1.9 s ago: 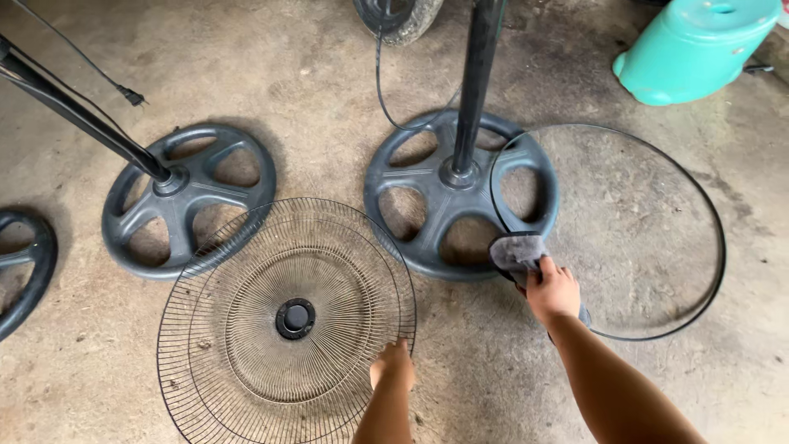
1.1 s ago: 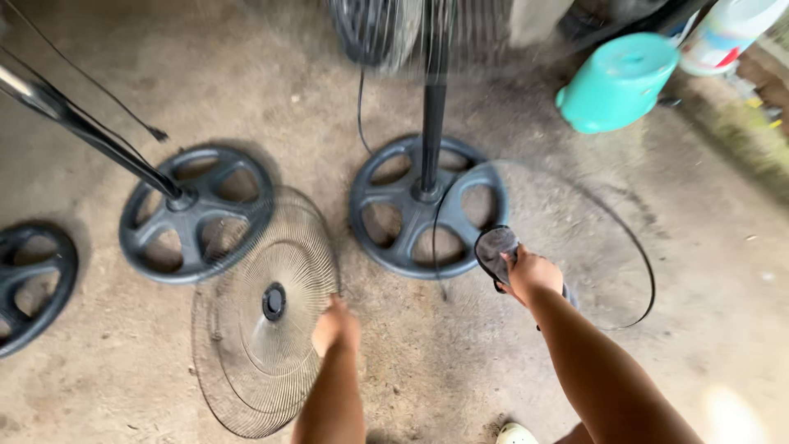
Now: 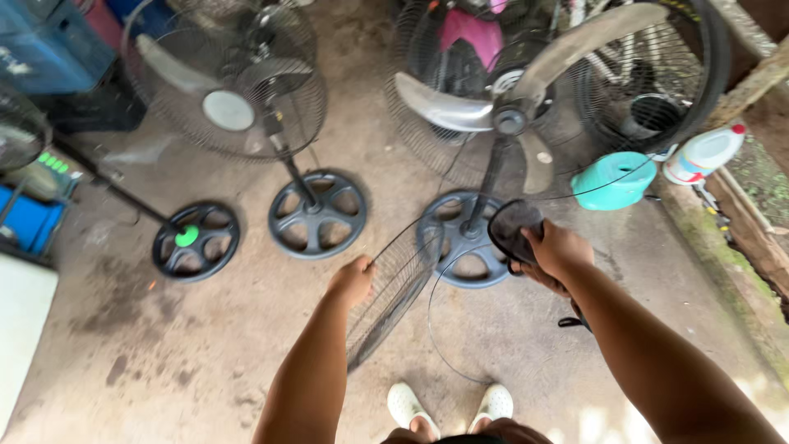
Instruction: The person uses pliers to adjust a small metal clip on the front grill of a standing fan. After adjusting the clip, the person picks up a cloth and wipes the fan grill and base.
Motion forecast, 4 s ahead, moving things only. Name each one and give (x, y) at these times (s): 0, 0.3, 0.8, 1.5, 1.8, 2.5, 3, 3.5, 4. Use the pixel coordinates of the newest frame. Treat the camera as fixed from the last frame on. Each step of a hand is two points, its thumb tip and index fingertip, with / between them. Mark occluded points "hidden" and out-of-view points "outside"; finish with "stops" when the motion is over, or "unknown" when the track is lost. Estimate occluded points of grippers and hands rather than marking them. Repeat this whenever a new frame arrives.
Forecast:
round black wire fan grill: (392, 294) (356, 289) (315, 306) (129, 344) outside outside outside outside outside
gray and brown cloth: (518, 237) (480, 219) (438, 195) (284, 183) (191, 197) outside outside outside outside
thin black fan grill rim ring: (505, 308) (472, 308) (451, 321) (324, 285) (241, 304) (71, 316) outside outside outside
left hand: (373, 268)/(372, 267) (354, 254)/(348, 255) (297, 236)/(284, 251) (124, 277)/(130, 292) (20, 313)/(14, 336) outside outside outside outside
right hand: (524, 230)/(543, 233) (482, 208)/(504, 208) (434, 180)/(455, 171) (270, 173)/(305, 161) (175, 187)/(214, 169) outside/(18, 168) outside outside outside

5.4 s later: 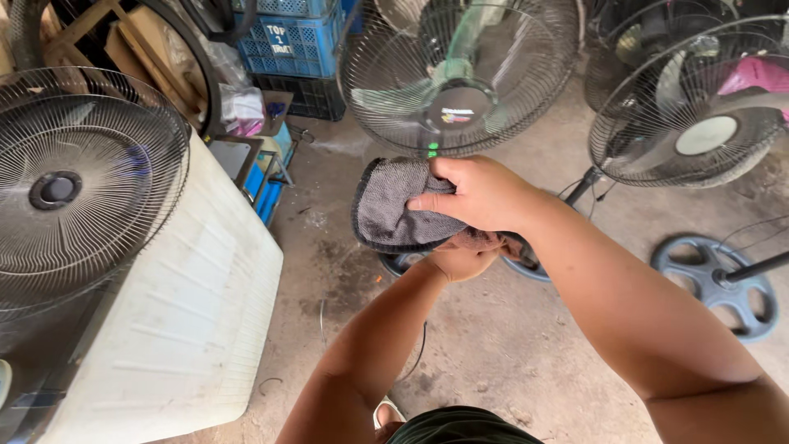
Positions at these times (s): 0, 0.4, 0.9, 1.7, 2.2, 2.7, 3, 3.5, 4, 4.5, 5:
gray and brown cloth: (404, 205) (500, 184) (526, 242) (515, 259) (621, 180) (492, 214) (463, 241) (459, 241) (464, 242) (478, 252) (435, 256)
thin black fan grill rim ring: (394, 318) (432, 318) (429, 303) (387, 249) (388, 278) (371, 281) (358, 286) (370, 310) (376, 292) (357, 284) (360, 295)
left hand: (502, 241)/(514, 246) (502, 224)/(506, 206) (457, 206)/(459, 197) (341, 208)/(326, 215) (352, 199)/(344, 219) (408, 209)/(396, 226) (408, 216)/(412, 227) (410, 215)/(416, 225) (413, 217)/(417, 223) (404, 205)/(392, 224) (416, 223)/(417, 227)
right hand: (411, 209)/(438, 188) (529, 148)/(522, 149) (508, 196)/(501, 190) (523, 226)/(522, 213) (655, 163)/(650, 154) (503, 211)/(503, 200) (444, 225)/(435, 212) (450, 222)/(443, 215) (437, 241)/(444, 218) (478, 224)/(489, 216) (443, 246)/(461, 238)

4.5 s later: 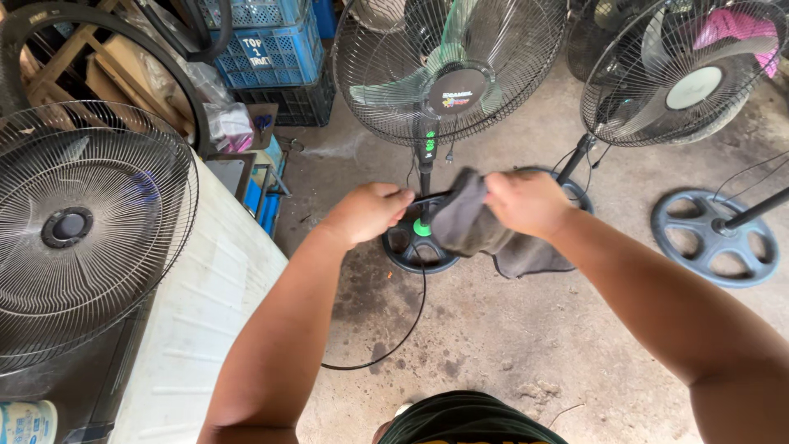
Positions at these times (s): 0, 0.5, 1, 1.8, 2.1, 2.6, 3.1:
gray and brown cloth: (491, 228) (448, 240) (520, 222) (520, 220) (517, 226) (678, 176) (609, 217)
thin black fan grill rim ring: (376, 281) (381, 292) (388, 259) (384, 259) (383, 272) (415, 262) (411, 255)
left hand: (411, 194)/(401, 215) (425, 209)/(425, 214) (348, 178)/(335, 203) (366, 185)/(354, 209) (381, 190)/(365, 214) (365, 180)/(368, 211) (372, 183)/(409, 210)
right hand: (486, 200)/(495, 190) (454, 228)/(471, 217) (541, 193)/(551, 184) (531, 186)/(537, 170) (526, 184)/(528, 179) (785, 168)/(722, 133) (617, 157)/(580, 151)

